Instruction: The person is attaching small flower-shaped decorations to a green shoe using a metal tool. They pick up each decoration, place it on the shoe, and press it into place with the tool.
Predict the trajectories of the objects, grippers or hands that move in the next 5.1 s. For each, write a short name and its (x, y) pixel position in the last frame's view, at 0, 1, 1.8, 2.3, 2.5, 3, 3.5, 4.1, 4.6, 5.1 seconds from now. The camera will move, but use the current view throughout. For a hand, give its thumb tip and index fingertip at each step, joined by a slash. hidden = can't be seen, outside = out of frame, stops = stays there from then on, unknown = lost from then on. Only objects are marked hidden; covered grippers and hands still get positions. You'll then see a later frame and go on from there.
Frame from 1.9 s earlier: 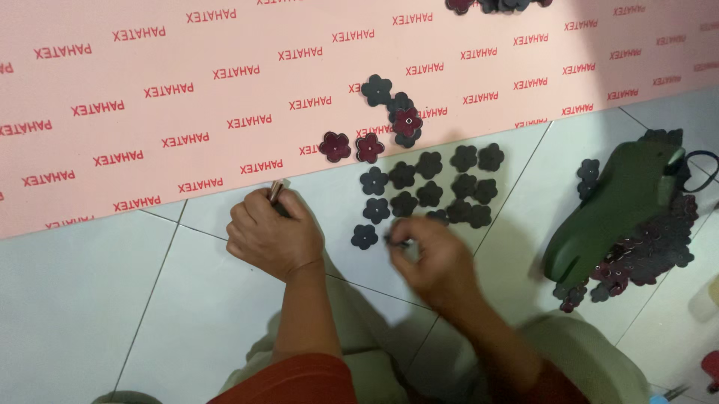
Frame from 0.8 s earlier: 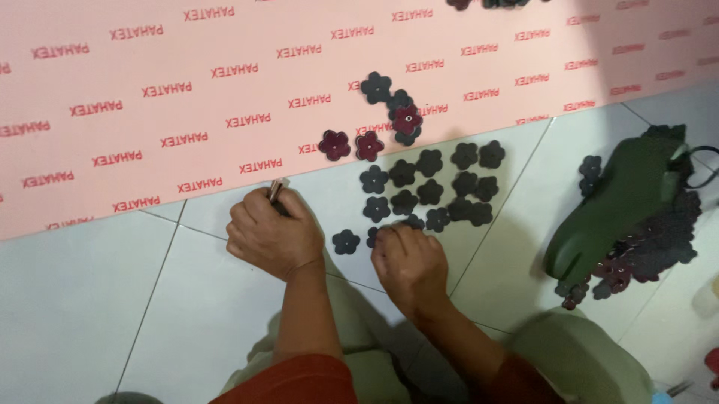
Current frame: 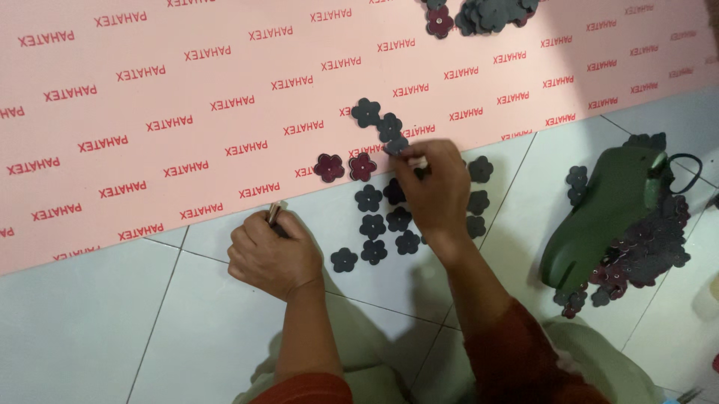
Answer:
maroon and dark flower decoration: (413, 160) (371, 275) stops
dark flower decoration: hidden hidden hidden (536, 13) (547, 40) (405, 266) stops
dark flower decoration: hidden hidden hidden hidden hidden hidden hidden (507, 21) (496, 43) (432, 260)
right hand: (392, 157)/(407, 153) (377, 283)/(378, 275) outside outside (549, 32)/(539, 28) (406, 278)/(418, 269) (402, 278)/(403, 266) (488, 36)/(501, 15) (480, 48)/(495, 37) (428, 267)/(438, 251)

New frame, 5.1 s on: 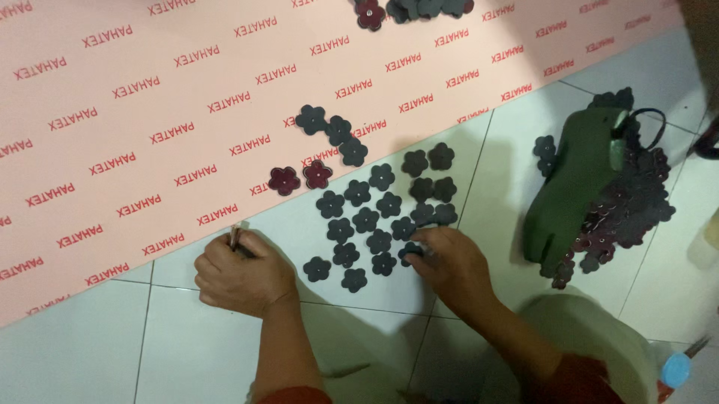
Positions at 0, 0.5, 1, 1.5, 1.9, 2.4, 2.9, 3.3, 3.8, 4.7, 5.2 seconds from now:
metal punch tool: (236, 238) (235, 238) (237, 239) (236, 239) (230, 239) (230, 240) (237, 237) (238, 239) (236, 239) (227, 237) (218, 237)
dark flower decoration: hidden hidden outside (460, 61) (437, 242) stops
dark flower decoration: hidden hidden hidden hidden hidden hidden hidden hidden hidden (465, 221) (453, 236)
left hand: (235, 234)/(230, 243) (236, 235)/(232, 242) (237, 236)/(233, 243) (236, 234)/(230, 241) (232, 236)/(228, 244) (232, 236)/(228, 244) (239, 234)/(235, 243) (239, 235)/(232, 241) (237, 234)/(231, 242) (228, 233)/(225, 245) (219, 238)/(218, 250)
right hand: (409, 260)/(416, 243) (407, 257)/(410, 248) (426, 48)/(439, 2) (447, 87)/(460, 44) (434, 260)/(430, 229) (432, 254)/(434, 242) (436, 201)/(437, 196) (433, 18)/outside (457, 42)/(461, 18) (450, 235)/(458, 221) (454, 242)/(459, 235)

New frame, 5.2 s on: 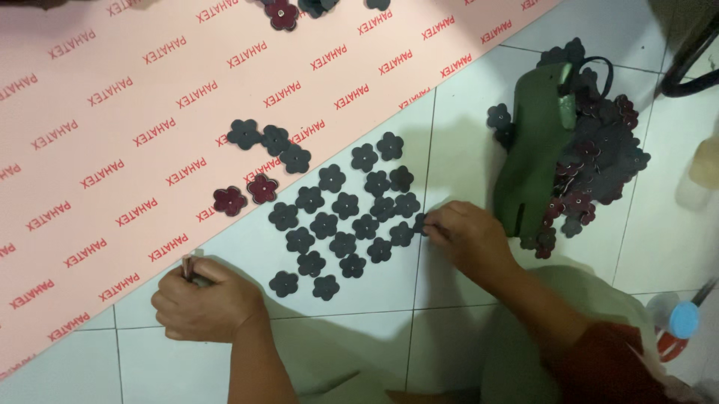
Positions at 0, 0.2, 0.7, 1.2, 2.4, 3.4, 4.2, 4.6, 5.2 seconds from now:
metal punch tool: (189, 267) (187, 269) (186, 270) (186, 270) (190, 250) (189, 260) (343, 161) (355, 152) (356, 150)
green shoe last: (532, 151) (532, 151) (532, 151) (532, 151) (532, 151) (532, 151) (521, 144) (520, 131) (524, 137)
left hand: (190, 268)/(192, 280) (191, 268)/(191, 281) (187, 269)/(187, 277) (186, 266)/(186, 279) (192, 246)/(191, 261) (184, 248)/(187, 260) (357, 164)/(351, 145) (367, 152)/(356, 132) (373, 145)/(363, 128)
right hand: (427, 230)/(430, 222) (422, 229)/(427, 224) (409, 197)/(410, 186) (388, 189)/(387, 176) (456, 156)/(452, 137) (452, 156)/(450, 129) (496, 217)/(542, 167) (487, 194)/(552, 150) (487, 200)/(555, 156)

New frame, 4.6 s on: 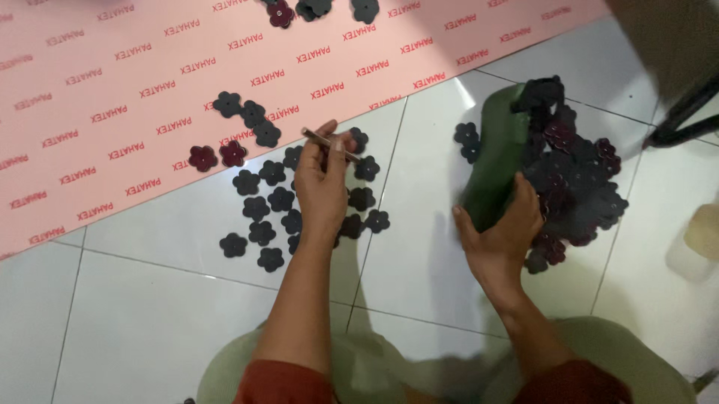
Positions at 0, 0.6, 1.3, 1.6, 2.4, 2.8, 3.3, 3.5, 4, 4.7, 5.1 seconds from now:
metal punch tool: (329, 144) (328, 141) (322, 145) (324, 145) (320, 144) (323, 143) (364, 148) (412, 171) (431, 176) (371, 155) (336, 142)
green shoe last: (497, 157) (502, 164) (502, 166) (502, 166) (500, 167) (501, 167) (499, 165) (499, 160) (530, 180) (471, 214) (499, 230)
dark flower decoration: (356, 140) (356, 140) (356, 140) (356, 140) (356, 140) (356, 140) (377, 149) hidden hidden hidden (404, 158)
left hand: (338, 145)/(335, 127) (343, 139)/(338, 123) (339, 143)/(327, 123) (339, 142)/(327, 122) (337, 142)/(323, 123) (339, 143)/(330, 123) (378, 153)/(375, 142) (414, 175)/(413, 162) (428, 181)/(430, 168) (423, 183)/(426, 168) (358, 144)/(356, 141)
right hand: (456, 213)/(521, 177) (456, 220)/(526, 185) (456, 224)/(526, 189) (456, 222)/(524, 188) (454, 224)/(523, 191) (455, 225)/(524, 191) (457, 215)/(524, 175) (459, 211)/(525, 164) (484, 254)/(547, 197) (463, 282)/(504, 218) (478, 283)/(507, 247)

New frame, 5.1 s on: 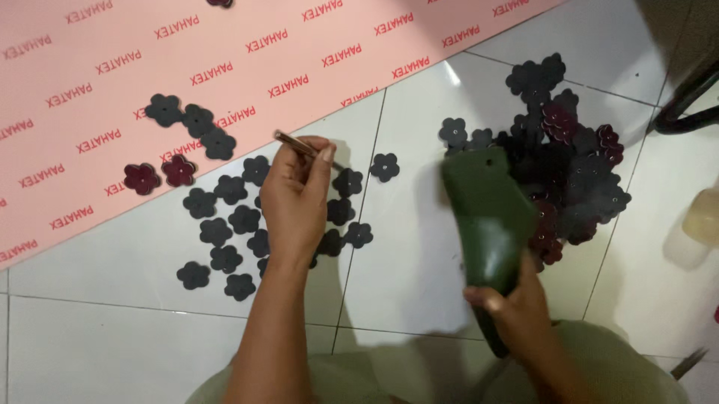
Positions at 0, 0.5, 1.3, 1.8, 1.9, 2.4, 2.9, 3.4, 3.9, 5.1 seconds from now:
metal punch tool: (303, 148) (317, 156) (333, 155) (308, 147) (313, 148) (317, 149) (350, 163) (369, 169) (376, 166) (349, 179)
green shoe last: (491, 228) (471, 218) (463, 218) (460, 217) (459, 218) (457, 218) (452, 217) (599, 243) (497, 241) (490, 177)
dark flower decoration: (348, 182) (352, 181) (349, 166) (348, 167) (348, 167) (348, 167) hidden hidden hidden hidden
left hand: (330, 149)/(328, 144) (338, 164)/(335, 162) (353, 168)/(346, 167) (328, 147)/(325, 144) (331, 149)/(328, 146) (338, 151)/(335, 149) (365, 169)/(359, 161) (373, 173)/(369, 161) (374, 172)/(373, 156) (358, 200)/(343, 199)
right hand: (471, 290)/(499, 245) (452, 282)/(479, 224) (444, 280)/(477, 220) (442, 281)/(476, 220) (441, 282)/(475, 221) (441, 282)/(476, 218) (436, 281)/(470, 220) (454, 313)/(483, 261) (419, 299)/(467, 213) (462, 234)/(505, 173)

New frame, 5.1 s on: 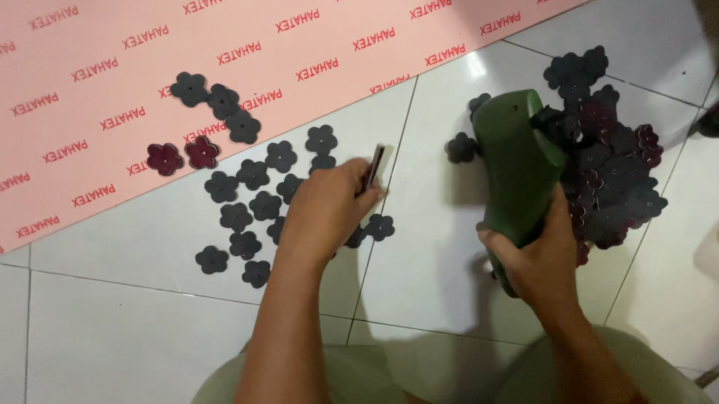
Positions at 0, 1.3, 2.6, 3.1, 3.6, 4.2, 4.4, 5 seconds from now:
metal punch tool: (373, 169) (352, 135) (392, 150) (420, 164) (397, 200) (342, 135) (347, 137) (349, 138)
green shoe last: (519, 174) (503, 176) (561, 214) (550, 162) (515, 167) (505, 167) stops
dark flower decoration: (380, 228) (380, 228) (380, 228) hidden hidden (375, 156) stops
dark flower decoration: hidden (377, 162) hidden hidden (418, 177) stops
left hand: (381, 191)/(366, 190) (371, 144)/(369, 142) (390, 161)/(389, 144) (435, 174)/(428, 169) (396, 224)/(391, 222) (362, 138)/(363, 138) (368, 141)/(368, 143) (372, 143)/(371, 145)
right hand: (486, 232)/(536, 171) (469, 237)/(535, 174) (455, 293)/(500, 221) (507, 243)/(553, 181) (490, 230)/(524, 177) (476, 230)/(523, 169) (473, 231)/(522, 166) (469, 232)/(518, 165)

